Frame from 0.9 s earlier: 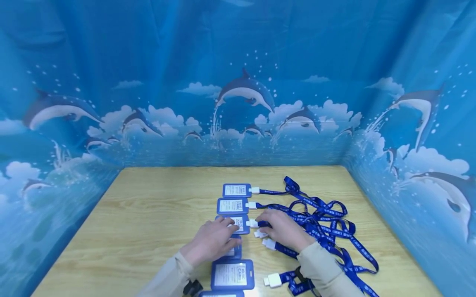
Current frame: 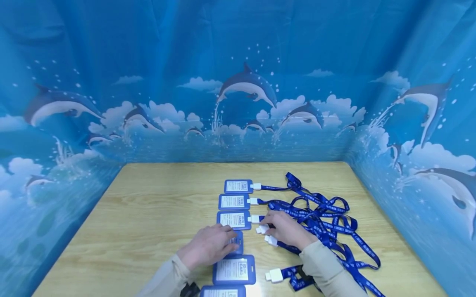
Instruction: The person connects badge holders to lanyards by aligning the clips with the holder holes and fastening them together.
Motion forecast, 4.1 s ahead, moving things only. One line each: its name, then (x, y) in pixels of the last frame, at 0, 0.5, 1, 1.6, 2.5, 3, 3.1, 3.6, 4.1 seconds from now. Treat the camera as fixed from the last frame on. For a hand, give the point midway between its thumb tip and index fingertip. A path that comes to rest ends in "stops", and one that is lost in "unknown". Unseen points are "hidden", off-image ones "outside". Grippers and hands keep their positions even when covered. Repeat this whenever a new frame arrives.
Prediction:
blue lanyard with white clip: (264, 229) (264, 227) (261, 230) (257, 234) stops
left hand: (238, 243) (236, 251) (238, 253) (241, 252) (242, 253) (243, 252) (244, 251) (246, 249) (247, 243)
right hand: (261, 230) (262, 229) (259, 231) (254, 235) (253, 236) (252, 236) (252, 236) (252, 235) (269, 225)

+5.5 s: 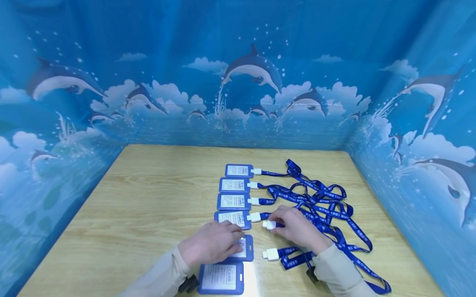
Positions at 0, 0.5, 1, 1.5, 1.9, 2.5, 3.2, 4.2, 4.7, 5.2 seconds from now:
blue badge holder: (232, 248) (232, 248) (234, 246) (236, 245) (236, 243) (237, 243) (236, 240) (236, 235) stops
blue lanyard with white clip: (271, 224) (268, 232) (265, 238) (263, 239) (263, 240) (262, 240) (261, 240) (261, 234) stops
left hand: (245, 244) (241, 263) (243, 260) (244, 258) (246, 258) (246, 257) (247, 254) (249, 246) (241, 277) (229, 296)
right hand: (269, 227) (265, 233) (261, 240) (260, 242) (259, 242) (259, 241) (257, 241) (263, 232) (266, 256) (268, 257)

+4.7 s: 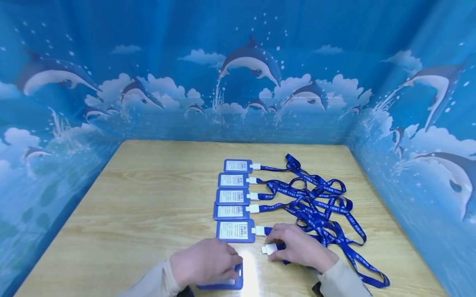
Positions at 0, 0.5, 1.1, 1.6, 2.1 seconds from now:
blue badge holder: (220, 274) (221, 272) (224, 267) (229, 264) (232, 262)
blue lanyard with white clip: (271, 248) (272, 249) (269, 253) (264, 257) (261, 257)
left hand: (240, 273) (228, 293) (232, 288) (238, 283) (241, 281)
right hand: (265, 252) (267, 253) (264, 257) (259, 261) (256, 261)

